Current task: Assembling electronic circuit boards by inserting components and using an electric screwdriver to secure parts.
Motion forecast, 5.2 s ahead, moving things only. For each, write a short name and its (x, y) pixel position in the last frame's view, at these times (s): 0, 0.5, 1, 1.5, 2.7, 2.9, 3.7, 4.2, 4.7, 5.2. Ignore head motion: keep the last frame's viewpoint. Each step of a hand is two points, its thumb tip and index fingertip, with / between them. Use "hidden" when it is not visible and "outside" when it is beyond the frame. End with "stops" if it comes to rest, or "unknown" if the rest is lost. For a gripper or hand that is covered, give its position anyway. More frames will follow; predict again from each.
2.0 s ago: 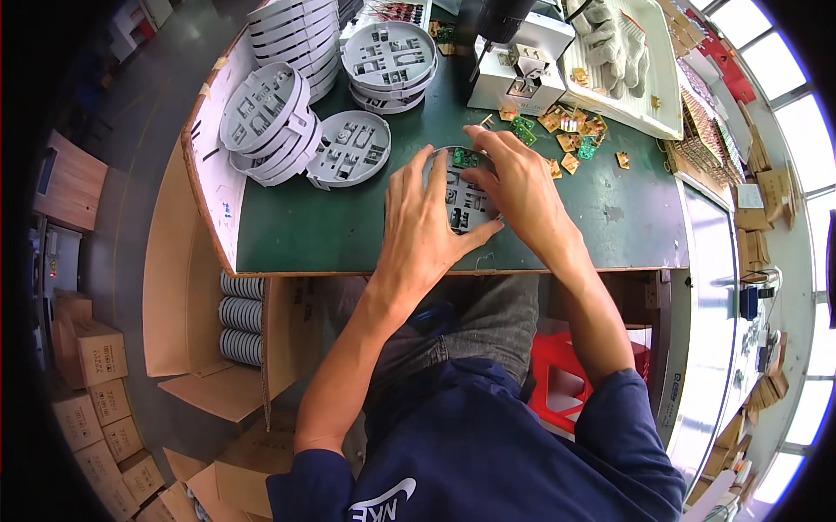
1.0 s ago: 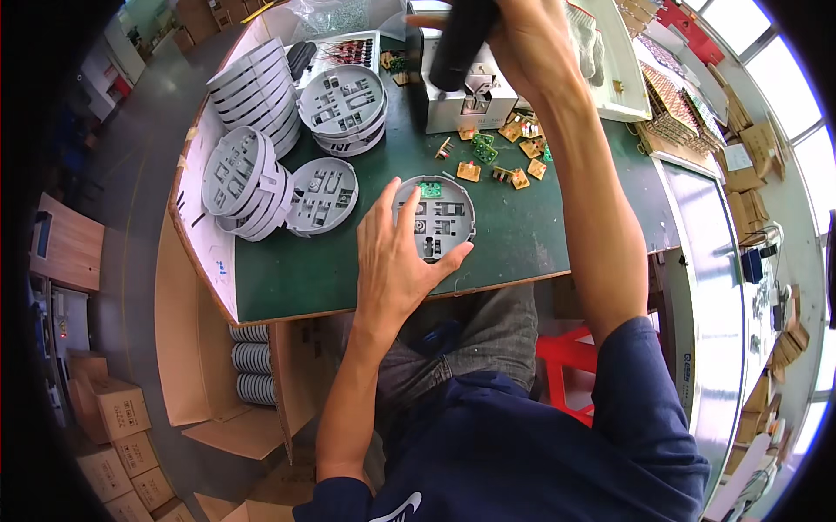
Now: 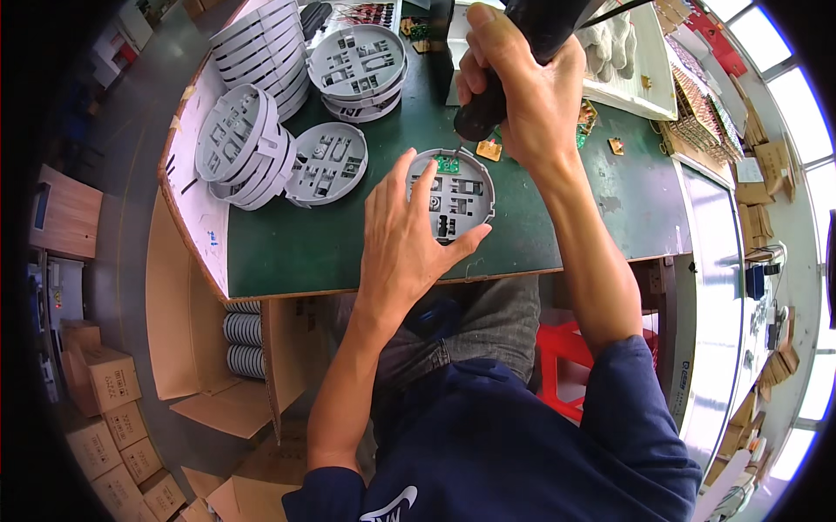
round gray plastic housing: (449, 194) (447, 194) (440, 202) (482, 213) (750, 351) stops
round gray plastic housing: (357, 60) (357, 60) (357, 60) (357, 60) (345, 128) (404, 194) (436, 201) (431, 176) (430, 205) (377, 180)
black electric screwdriver: (519, 55) (493, 64) (475, 47) outside stops
small green and tan circuit board: (448, 164) (448, 164) (448, 164) (497, 147) hidden hidden hidden hidden hidden hidden
small green and tan circuit board: hidden hidden hidden hidden (523, 158) (523, 158) (522, 154) (527, 158) (510, 159) (558, 136)
left hand: (480, 229)/(427, 162) (481, 229)/(427, 164) (479, 225)/(431, 159) (495, 224)/(430, 125) (371, 185)/(304, 58) (397, 255)/(395, 121) (451, 238)/(430, 149) (459, 218)/(396, 143) (465, 236)/(418, 152) (286, 170)/(402, 132)
right hand: outside (446, 17)/(452, 22) (440, 21)/(441, 21) (510, 176)/(512, 125) (633, 178)/(642, 145) (546, 158)/(549, 124) (528, 160)/(528, 143) (537, 160)/(536, 141) (518, 166)/(517, 148) (554, 140)/(558, 132)

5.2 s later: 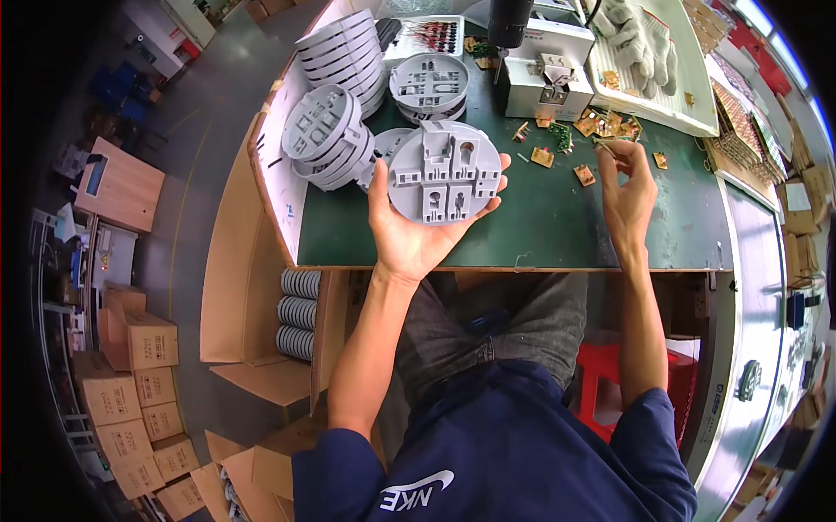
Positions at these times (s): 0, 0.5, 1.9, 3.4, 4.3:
round gray plastic housing: (444, 172) (475, 186) (497, 200) stops
black electric screwdriver: (508, 21) (508, 21) (508, 21) (508, 21) (595, 18)
small green and tan circuit board: (604, 146) hidden (553, 195) (493, 174) (497, 177)
left hand: (367, 156)/(467, 134) (458, 199)/(487, 148) (534, 217)/(533, 188) (517, 247)/(479, 168) (513, 246)/(483, 177)
right hand: (601, 151)/(605, 144) (599, 171)/(583, 147) (558, 209)/(540, 188) (518, 196)/(504, 171) outside

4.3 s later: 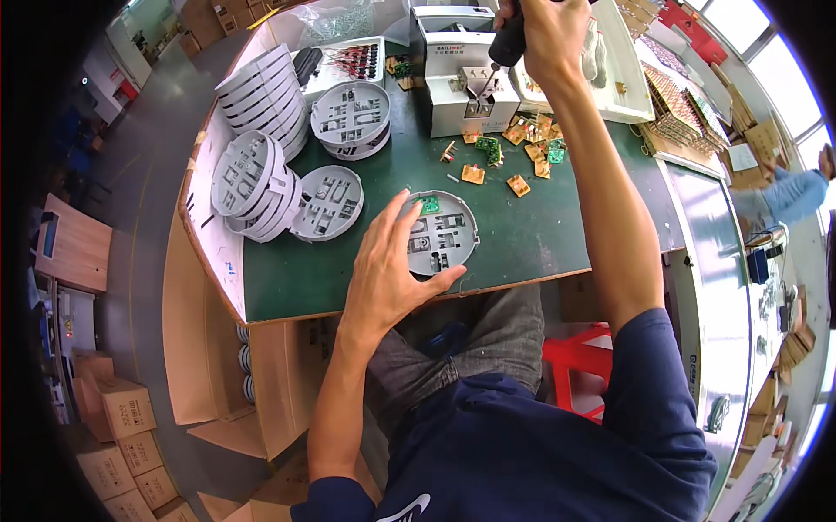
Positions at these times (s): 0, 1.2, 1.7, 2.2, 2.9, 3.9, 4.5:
round gray plastic housing: (436, 232) (439, 232) (437, 232) (434, 236) (596, 192) (714, 344) (714, 344)
round gray plastic housing: (350, 112) (350, 112) (350, 112) (350, 112) (360, 107) (380, 170) (441, 214)
black electric screwdriver: (520, 23) (438, 106) (426, 95) (481, 21) (407, 50) stops
small green and tan circuit board: (428, 205) (428, 205) (428, 205) (428, 205) (615, 172) hidden hidden
left hand: (456, 270)/(416, 205) (460, 268)/(419, 201) (462, 264)/(420, 199) (402, 126)/(334, 77) (381, 150)/(328, 97) (408, 202)/(361, 123) (439, 248)/(444, 156)
right hand: outside (390, 92)/(401, 85) (384, 92)/(400, 101) (422, 96)/(433, 62) (607, 189)/(610, 160) (552, 198)/(555, 175) (520, 197)/(530, 176)

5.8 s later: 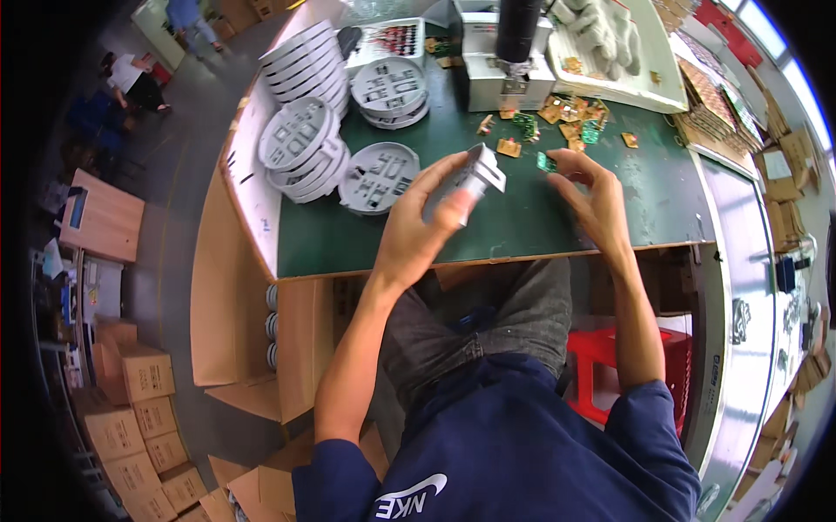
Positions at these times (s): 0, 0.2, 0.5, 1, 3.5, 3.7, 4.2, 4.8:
round gray plastic housing: (464, 187) (492, 204) (494, 202) (494, 202) hidden (491, 201) stops
black electric screwdriver: (517, 26) (517, 26) (517, 26) (517, 26) (539, 25) (541, 57) (522, 70) (512, 69)
small green and tan circuit board: (546, 162) (540, 163) (537, 180) (536, 193) (482, 172) stops
left hand: (466, 197)/(457, 151) (518, 224)/(480, 160) (521, 201)/(513, 170) (515, 202)/(516, 184) unknown
right hand: (552, 180)/(551, 157) (543, 180)/(539, 155) (539, 195)/(529, 167) (536, 207)/(523, 178) outside (506, 8)/outside (475, 43)/(473, 29) (450, 66)/(452, 49)

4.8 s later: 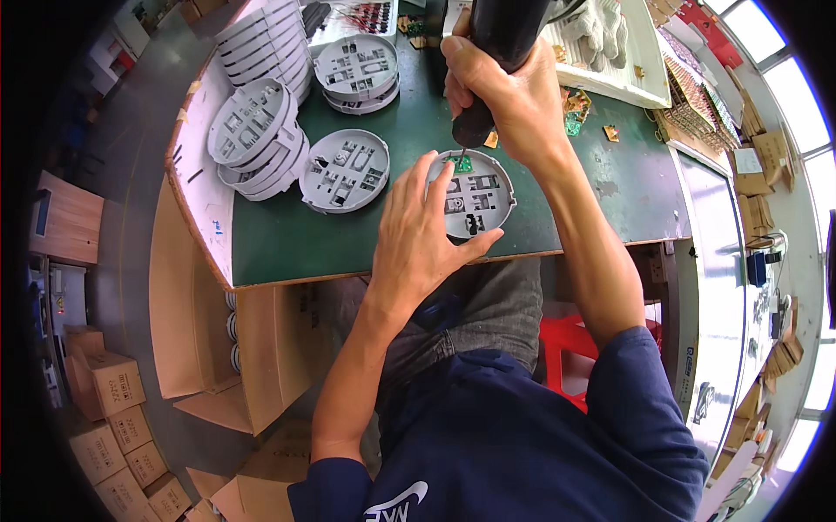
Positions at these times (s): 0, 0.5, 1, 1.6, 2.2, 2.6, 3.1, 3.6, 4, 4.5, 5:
round gray plastic housing: (470, 193) (464, 193) (455, 197) (713, 223) (728, 250) (752, 306) stops
round gray plastic housing: (355, 64) (355, 64) (361, 60) (479, 165) (456, 173) (456, 191) (449, 181) (461, 175) (379, 166) (399, 174) (463, 196)
black electric screwdriver: (498, 55) (513, 7) outside stops
small green and tan circuit board: (491, 138) (491, 138) (491, 138) (491, 138) (491, 138) (491, 138) (493, 148) (499, 150) (493, 149) (508, 164) (541, 155)
left hand: (492, 231)/(447, 162) (405, 108)/(373, 33) (370, 106)/(360, 30) (458, 213)/(450, 127) (462, 217)/(457, 143) (445, 245)/(460, 172) (487, 215)/(437, 139) (461, 209)/(443, 130) (293, 156)/(401, 119) (348, 168)/(417, 128) (502, 206)/(479, 146)
right hand: (438, 46)/(439, 28) outside (463, 246)/(462, 177) (731, 236)/(725, 225) (710, 232)/(717, 217) (509, 147)/(505, 127) (489, 157)/(494, 140) (492, 158)/(489, 140) (497, 163)/(494, 140) (514, 174)/(511, 148) (545, 169)/(524, 143)

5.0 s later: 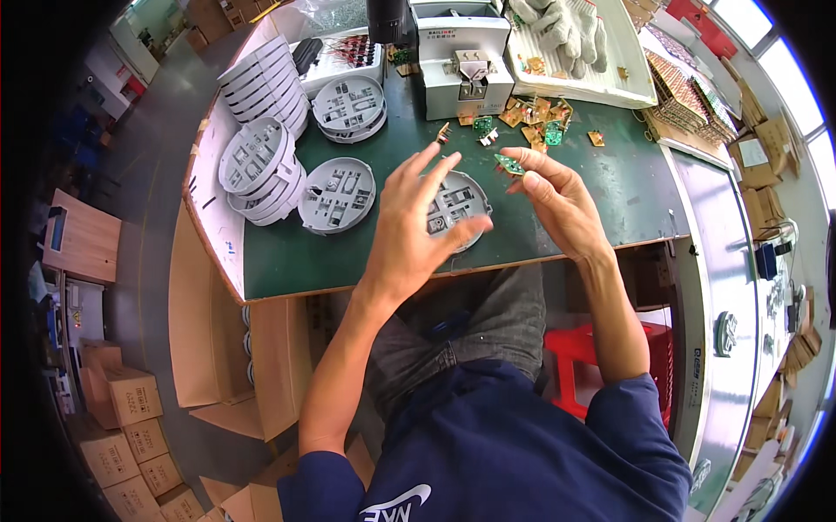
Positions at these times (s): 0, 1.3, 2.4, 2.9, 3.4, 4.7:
small green and tan circuit board: (509, 164) (490, 206) (483, 218) (487, 211) (480, 192) (440, 183)
left hand: (481, 217)/(456, 162) (462, 218)/(463, 202) (454, 233)/(462, 216) (474, 232)/(474, 199) (471, 241)/(452, 183) (478, 248)/(429, 187)
right hand: (520, 178)/(502, 155) (494, 214)/(473, 188) (481, 235)/(468, 203) (484, 227)/(477, 194) (478, 212)/(475, 178) (473, 91)/(473, 71)

